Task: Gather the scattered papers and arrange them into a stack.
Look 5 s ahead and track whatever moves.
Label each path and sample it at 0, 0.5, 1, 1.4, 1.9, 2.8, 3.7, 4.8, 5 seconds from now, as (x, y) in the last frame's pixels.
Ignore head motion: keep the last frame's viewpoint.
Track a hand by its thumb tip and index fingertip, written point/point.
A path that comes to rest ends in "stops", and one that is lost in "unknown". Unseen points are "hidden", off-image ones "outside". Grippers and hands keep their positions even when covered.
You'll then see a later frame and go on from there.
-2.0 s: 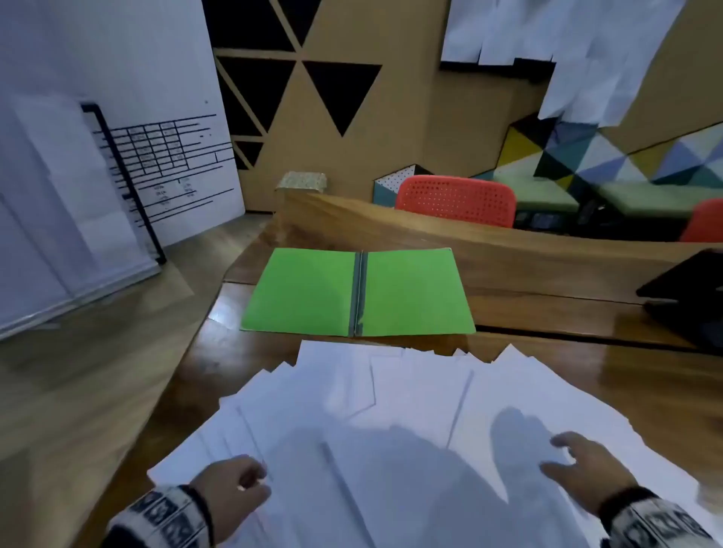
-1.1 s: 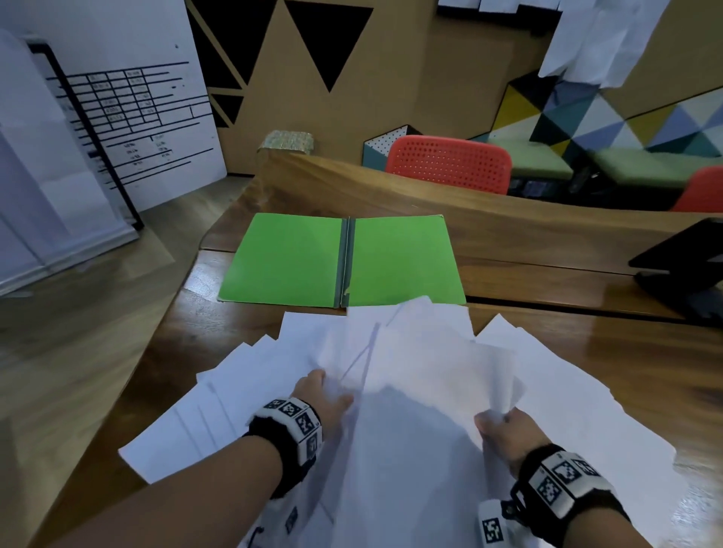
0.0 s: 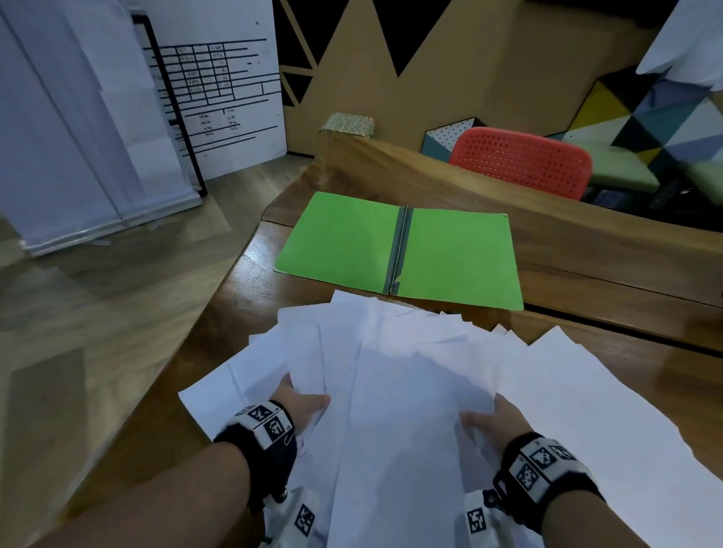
stack of white papers: (395, 418) (386, 423) (404, 431) (410, 428) (401, 430) (383, 433) (393, 424) (410, 445) (413, 435)
left hand: (327, 399)/(304, 381) (306, 378)/(269, 366) (313, 394)/(295, 382) (321, 414)/(302, 390) (336, 408)/(303, 395) (300, 419)/(299, 411) (318, 411)/(307, 393) (337, 423)/(325, 399) (333, 419)/(316, 404)
right hand: (456, 421)/(463, 411) (474, 413)/(473, 401) (511, 425)/(546, 412) (517, 441)/(523, 441) (571, 477)/(587, 460) (630, 308)/(650, 291) (549, 454)/(612, 482) (699, 344)/(694, 345) (557, 391)/(565, 395)

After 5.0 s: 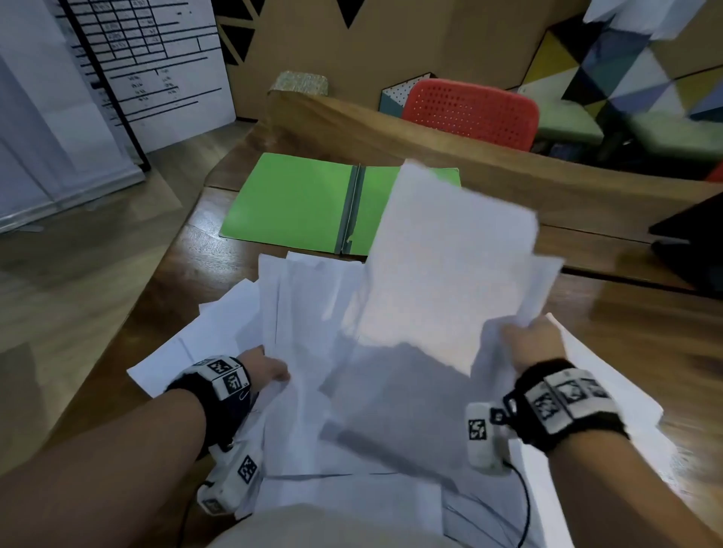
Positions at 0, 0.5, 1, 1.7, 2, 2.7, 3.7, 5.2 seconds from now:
left hand: (293, 376)/(277, 365) (300, 377)/(286, 359) (303, 374)/(289, 359) (314, 368)/(303, 352) (306, 371)/(298, 356) (311, 352)/(303, 349) (314, 370)/(303, 352) (315, 364)/(305, 352)
right hand: (500, 326)/(508, 329) (481, 368)/(518, 358) (481, 377)/(503, 397) (550, 403)/(569, 417) (539, 406)/(577, 408) (482, 352)/(489, 348) (571, 419)/(585, 424) (518, 384)/(580, 379)

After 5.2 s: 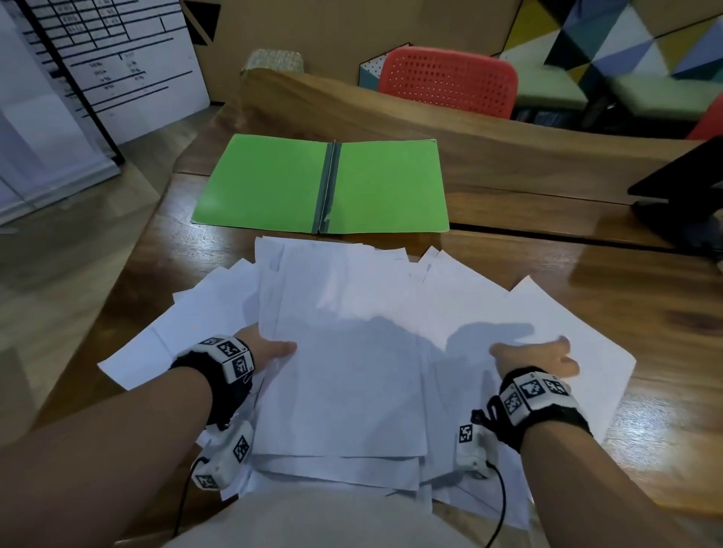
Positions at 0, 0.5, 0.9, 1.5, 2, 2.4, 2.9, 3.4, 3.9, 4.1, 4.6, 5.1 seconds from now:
left hand: (295, 344)/(286, 333) (295, 342)/(285, 335) (295, 343)/(287, 335) (303, 332)/(289, 329) (297, 349)/(287, 338) (297, 350)/(286, 338) (298, 351)/(281, 339) (299, 349)/(278, 338) (298, 351)/(281, 339) (297, 349)/(282, 338) (300, 348)/(288, 339) (303, 324)/(286, 329)
right hand: (498, 349)/(558, 341) (529, 365)/(560, 366) (614, 268)/(627, 266) (408, 349)/(425, 330) (470, 357)/(491, 363) (476, 359)/(485, 370) (563, 375)/(575, 379) (534, 374)/(545, 370) (538, 354)/(541, 361) (538, 335)/(544, 331) (569, 306)/(572, 306) (420, 344)/(425, 328)

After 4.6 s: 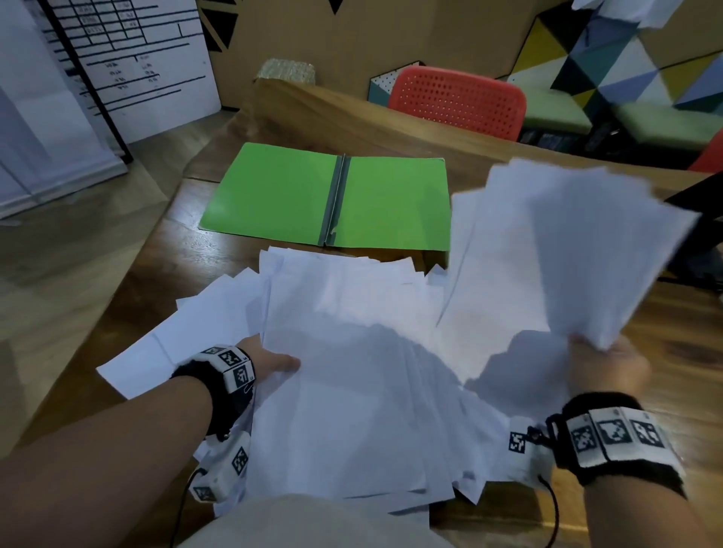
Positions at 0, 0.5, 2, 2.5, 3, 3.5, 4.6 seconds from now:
stack of white papers: (356, 373) (351, 374) (352, 371) (355, 363) (383, 360) (366, 369) (359, 371)
left hand: (302, 363)/(289, 352) (306, 338)/(287, 341) (296, 350)/(289, 344) (306, 363)/(304, 339) (303, 353)/(274, 329) (249, 335)/(194, 322) (252, 331)/(239, 317)
right hand: (574, 335)/(576, 335) (422, 364)/(428, 348) (538, 295)/(538, 291) (409, 376)/(441, 358) (424, 370)/(432, 375) (428, 382)/(440, 392) (412, 379)/(438, 385)

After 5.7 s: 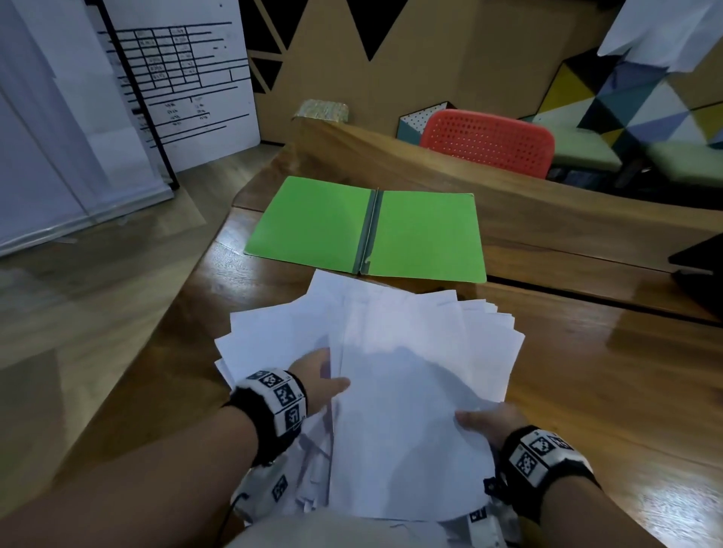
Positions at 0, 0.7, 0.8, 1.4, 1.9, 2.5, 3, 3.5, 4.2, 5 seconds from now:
stack of white papers: (401, 395) (383, 396) (385, 385) (375, 355) (371, 389) (377, 343) (371, 395) (388, 396) (400, 397) (387, 390)
left hand: (344, 378)/(329, 354) (287, 354)/(263, 338) (290, 323)/(275, 302) (260, 198)/(251, 175) (268, 347)/(251, 339) (303, 289)/(315, 283) (278, 362)/(260, 352) (313, 375)/(302, 365) (346, 376)/(330, 353) (296, 378)/(289, 372)
right hand: (448, 423)/(457, 421) (452, 421)/(461, 425) (452, 421)/(461, 424) (452, 418)/(464, 422) (454, 416)/(463, 420) (448, 418)/(461, 421) (461, 420)/(466, 422) (463, 420)/(465, 424) (445, 413)/(457, 417) (447, 402)/(455, 413)

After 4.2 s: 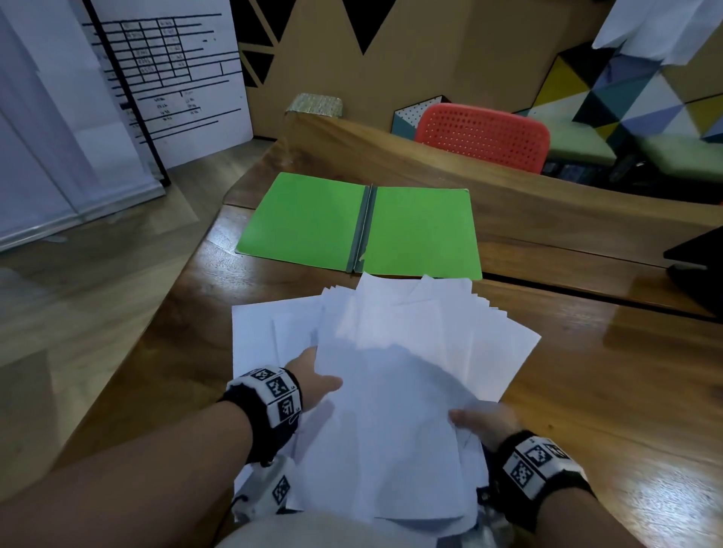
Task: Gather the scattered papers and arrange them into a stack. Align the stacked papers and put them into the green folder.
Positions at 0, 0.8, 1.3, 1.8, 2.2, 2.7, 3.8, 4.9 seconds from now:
stack of white papers: (395, 398) (382, 391) (370, 383) (382, 322) (414, 211) (391, 276) (381, 264) (390, 274)
left hand: (340, 377)/(324, 353) (290, 380)/(282, 374) (313, 374)/(305, 368) (318, 344)/(317, 325) (328, 266)/(319, 271) (339, 310)/(330, 273) (335, 261)/(308, 244) (337, 159)/(325, 150)
right hand: (441, 413)/(453, 417) (443, 402)/(451, 414) (423, 392)/(440, 401) (450, 366)/(441, 341) (422, 276)/(454, 252) (440, 315)/(460, 309) (436, 258)/(474, 226) (502, 234)/(512, 241)

